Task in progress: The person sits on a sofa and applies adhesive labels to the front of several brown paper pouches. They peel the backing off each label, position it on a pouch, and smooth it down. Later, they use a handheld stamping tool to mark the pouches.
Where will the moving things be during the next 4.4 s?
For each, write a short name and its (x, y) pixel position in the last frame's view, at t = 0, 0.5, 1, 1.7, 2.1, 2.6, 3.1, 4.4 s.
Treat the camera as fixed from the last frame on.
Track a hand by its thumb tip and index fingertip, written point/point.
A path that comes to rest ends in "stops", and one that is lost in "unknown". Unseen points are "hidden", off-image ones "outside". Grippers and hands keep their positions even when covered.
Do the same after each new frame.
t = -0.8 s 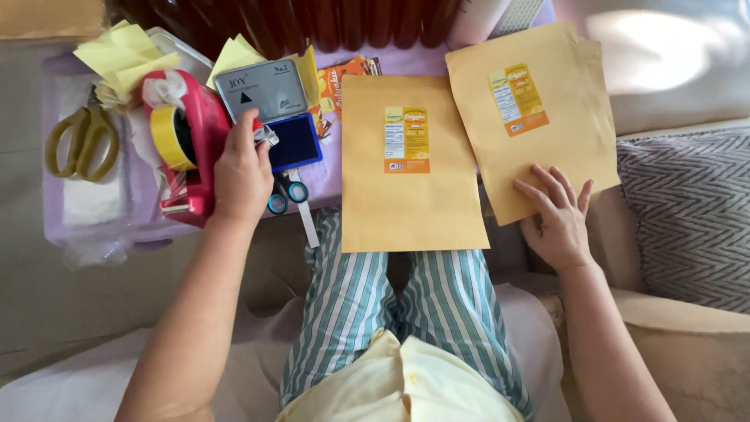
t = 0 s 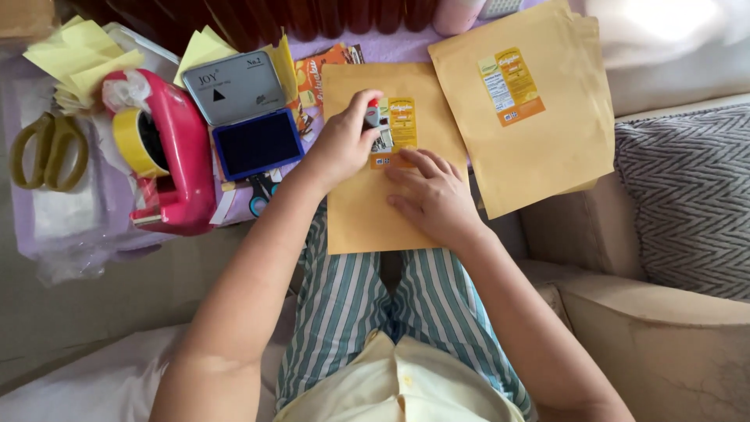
small red-topped hand stamp: (375, 123) (383, 126) (390, 138) hidden hidden hidden hidden hidden
blue ink pad with metal lid: (247, 116) (247, 116) (247, 116) (257, 119) (265, 148) (268, 150) (271, 143) (99, 168)
olive-handled scissors: (50, 145) (50, 145) (50, 145) (50, 145) (50, 145) (50, 145) (50, 145) (55, 119)
left hand: (379, 134)/(382, 92) (381, 134)/(389, 97) (382, 149)/(394, 117) (231, 78)/(232, 59) (273, 144)/(255, 113) (294, 175)/(281, 114) (293, 169)/(281, 115) (62, 144)/(45, 126)
right hand: (389, 202)/(387, 175) (388, 201)/(388, 173) (389, 203)/(388, 174) (390, 201)/(387, 176) (390, 201)/(388, 176) (388, 203)/(384, 176) (387, 205)/(384, 175) (453, 210)/(470, 178)

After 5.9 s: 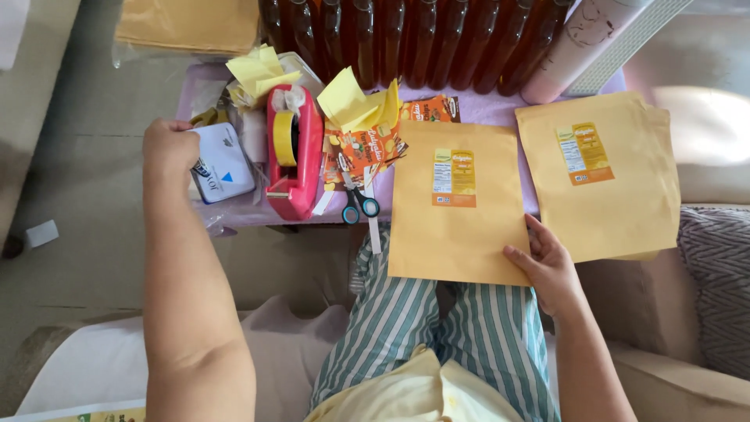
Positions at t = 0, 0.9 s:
labeled brown paper pouch: (457, 202) (520, 177)
left hand: (192, 140)/(193, 131) (253, 109)/(236, 92)
right hand: (506, 250)/(528, 214) (586, 242)/(606, 205)

